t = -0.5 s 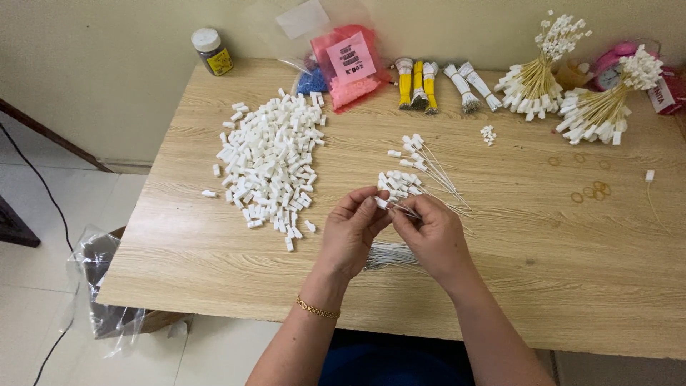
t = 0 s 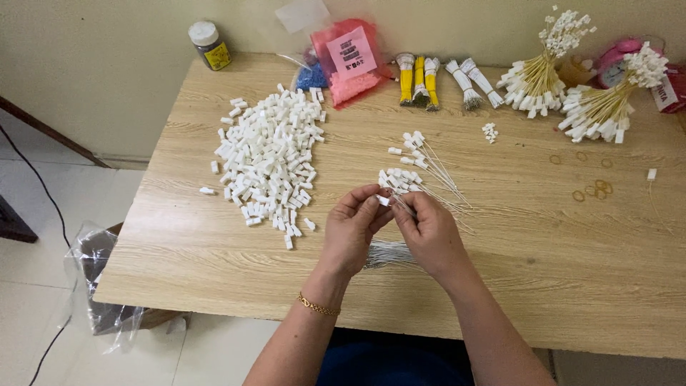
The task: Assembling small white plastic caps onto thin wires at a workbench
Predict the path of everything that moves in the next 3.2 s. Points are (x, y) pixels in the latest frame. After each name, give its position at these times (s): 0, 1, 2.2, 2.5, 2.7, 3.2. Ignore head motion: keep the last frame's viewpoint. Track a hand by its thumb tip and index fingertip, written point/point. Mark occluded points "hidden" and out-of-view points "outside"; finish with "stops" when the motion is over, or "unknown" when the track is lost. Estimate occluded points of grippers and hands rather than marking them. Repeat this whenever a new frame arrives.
small bunch of thin white wires: (407, 208) (456, 204) (507, 198) (441, 207) (459, 202) hidden
single thin white wire: hidden hidden (389, 214) (409, 221) hidden hidden
left hand: (375, 199)/(377, 188) (413, 219)/(405, 204) (388, 221)/(398, 216) (401, 234)/(409, 228) (374, 227)/(371, 215) (396, 263)/(395, 242)
right hand: (397, 206)/(396, 212) (456, 180)/(446, 179) (510, 170)/(506, 169) (427, 186)/(425, 190) (450, 178)/(438, 181) (397, 218)/(400, 212)

